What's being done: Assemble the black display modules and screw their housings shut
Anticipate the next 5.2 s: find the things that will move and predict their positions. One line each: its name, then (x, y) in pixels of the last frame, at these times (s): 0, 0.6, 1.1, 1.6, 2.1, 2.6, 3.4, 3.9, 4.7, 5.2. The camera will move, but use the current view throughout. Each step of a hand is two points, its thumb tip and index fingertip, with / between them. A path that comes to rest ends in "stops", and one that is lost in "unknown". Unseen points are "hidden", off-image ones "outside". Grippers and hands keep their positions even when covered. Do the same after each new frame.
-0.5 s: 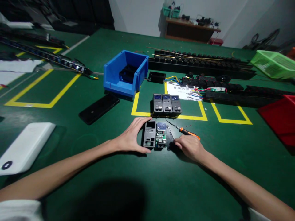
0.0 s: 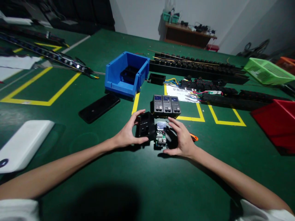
left hand: (147, 140)/(145, 111) (145, 126)/(151, 116) (145, 127)/(153, 119) (143, 126)/(151, 122) (144, 126)/(152, 120) (144, 126)/(151, 121) (147, 127)/(155, 124) (150, 131)/(157, 128) (149, 131)/(156, 127) (150, 129)/(155, 124)
right hand: (164, 153)/(169, 123) (164, 149)/(171, 121) (160, 145)/(168, 118) (163, 144)/(168, 115) (163, 142)/(165, 115) (164, 143)/(168, 115) (165, 143)/(172, 117) (164, 146)/(168, 121) (163, 145)/(166, 123) (163, 144)/(165, 123)

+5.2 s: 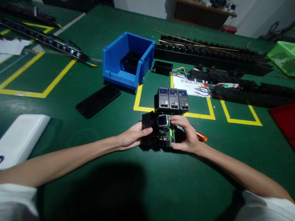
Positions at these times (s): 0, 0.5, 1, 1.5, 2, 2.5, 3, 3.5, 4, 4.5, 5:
green circuit board with display: (165, 130) (165, 131) (160, 136) stops
left hand: (155, 129)/(160, 123) (156, 132)/(162, 123) (156, 140)/(163, 125) (153, 140)/(160, 127) (153, 143)/(162, 130) (155, 142)/(164, 131) (156, 141)/(163, 126) (155, 141)/(163, 128) stops
right hand: (168, 145)/(172, 123) (166, 148)/(176, 127) (158, 156)/(164, 133) (159, 154)/(168, 125) (158, 158)/(168, 130) (158, 158)/(169, 131) (158, 158)/(167, 132) (158, 159)/(166, 131) (158, 159)/(166, 132) (158, 156)/(165, 131) (158, 155)/(164, 130)

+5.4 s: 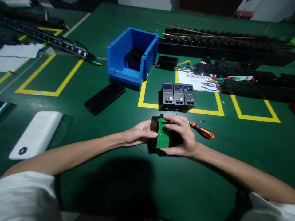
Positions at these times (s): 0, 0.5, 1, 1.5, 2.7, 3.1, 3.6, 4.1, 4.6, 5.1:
black module housing: (154, 130) (154, 131) (153, 131) (156, 133) (155, 134) stops
green circuit board with display: (163, 133) (162, 133) (160, 132) (158, 132) (157, 132) stops
left hand: (159, 136)/(167, 125) (158, 137)/(167, 124) (159, 138)/(167, 122) (158, 138)/(165, 120) (158, 137)/(166, 119) (159, 138)/(165, 120) (155, 122)/(165, 122) (155, 123)/(164, 123) (156, 121)/(167, 122) (157, 121)/(167, 123)
right hand: (161, 151)/(166, 127) (160, 152)/(164, 126) (159, 153)/(161, 124) (161, 141)/(161, 125) (163, 141)/(162, 120) (162, 140)/(159, 122) (158, 149)/(156, 123) (158, 150)/(155, 124) (163, 144)/(159, 121) (164, 140)/(162, 121)

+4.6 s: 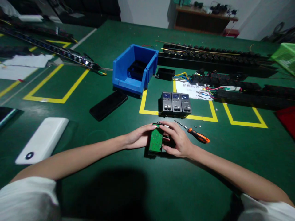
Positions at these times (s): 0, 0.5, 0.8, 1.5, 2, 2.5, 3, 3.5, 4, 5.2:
black module housing: (155, 140) (155, 140) (154, 139) (157, 141) (162, 147) (161, 147) (161, 147) (161, 147) (161, 146) (163, 146)
green circuit board with display: (156, 139) (156, 138) (155, 138) (158, 139) (162, 145) (161, 145) (161, 145) (161, 145) (161, 145) (163, 144)
left hand: (157, 127)/(166, 128) (157, 126)/(167, 129) (156, 128)/(165, 126) (159, 139)/(163, 126) (165, 152)/(165, 133) (165, 151)/(167, 131) (165, 152)/(165, 130) (165, 151)/(165, 131) (164, 152)/(165, 131) (164, 152)/(166, 134)
right hand: (163, 148)/(160, 127) (164, 144)/(162, 126) (164, 143)/(161, 126) (166, 149)/(162, 133) (169, 162)/(164, 148) (166, 163)/(163, 147) (167, 162)/(163, 150) (166, 162)/(163, 148) (167, 161)/(163, 150) (169, 161)/(167, 149)

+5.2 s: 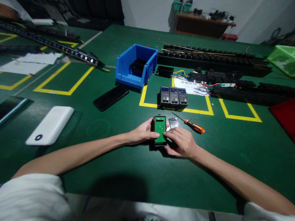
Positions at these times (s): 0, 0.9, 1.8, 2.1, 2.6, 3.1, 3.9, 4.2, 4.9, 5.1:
black module housing: (160, 131) (158, 129) (159, 138) (159, 138) (162, 128) (166, 130) (166, 128) (164, 130) (164, 131) (165, 132)
green circuit board with display: (160, 130) (158, 128) hidden hidden (162, 130) (166, 130) (166, 129) (164, 131) stops
left hand: (161, 135)/(163, 122) (159, 131)/(161, 121) (162, 139)/(162, 123) (161, 133)/(164, 120) (155, 120)/(157, 119) (160, 128)/(161, 124) (162, 134)/(159, 120) (163, 136)/(161, 122) (163, 137)/(161, 125) (162, 138)/(159, 124)
right hand: (166, 147)/(163, 135) (182, 129)/(180, 115) (170, 131)/(169, 129) (170, 132)/(168, 128) (165, 141)/(170, 123) (181, 128)/(175, 123) (178, 131)/(179, 125) (175, 134)/(177, 126) (175, 131)/(177, 126) (176, 131)/(177, 126)

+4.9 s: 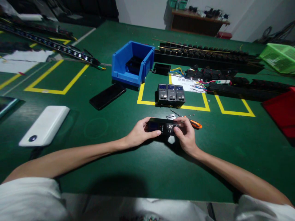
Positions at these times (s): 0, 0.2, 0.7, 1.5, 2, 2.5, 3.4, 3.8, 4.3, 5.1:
black module housing: (163, 127) (164, 128) (162, 126) (161, 127) (160, 127) (160, 127) (159, 123) (157, 124) (157, 126) (162, 130)
green circuit board with display: (163, 128) (164, 129) (162, 127) (161, 128) (161, 128) (160, 128) (162, 118) (157, 122) (157, 124) (162, 128)
flat black back cover: (171, 118) (171, 118) (171, 118) (171, 118) (171, 118) (171, 118) (171, 118) (171, 118) (171, 118) (178, 128)
left hand: (162, 133)/(160, 122) (161, 134)/(158, 120) (161, 134)/(159, 119) (160, 133)/(158, 121) (160, 132)/(158, 120) (160, 130)/(158, 121) (154, 125)/(157, 113) (156, 122)/(157, 111) (156, 123)/(156, 111) (160, 136)/(160, 115)
right hand: (174, 127)/(175, 122) (174, 127)/(175, 122) (172, 129)/(175, 122) (171, 130)/(174, 123) (171, 130)/(174, 123) (170, 131)/(174, 123) (166, 137)/(169, 127) (166, 139)/(160, 133) (174, 132)/(177, 119) (179, 130)/(179, 124)

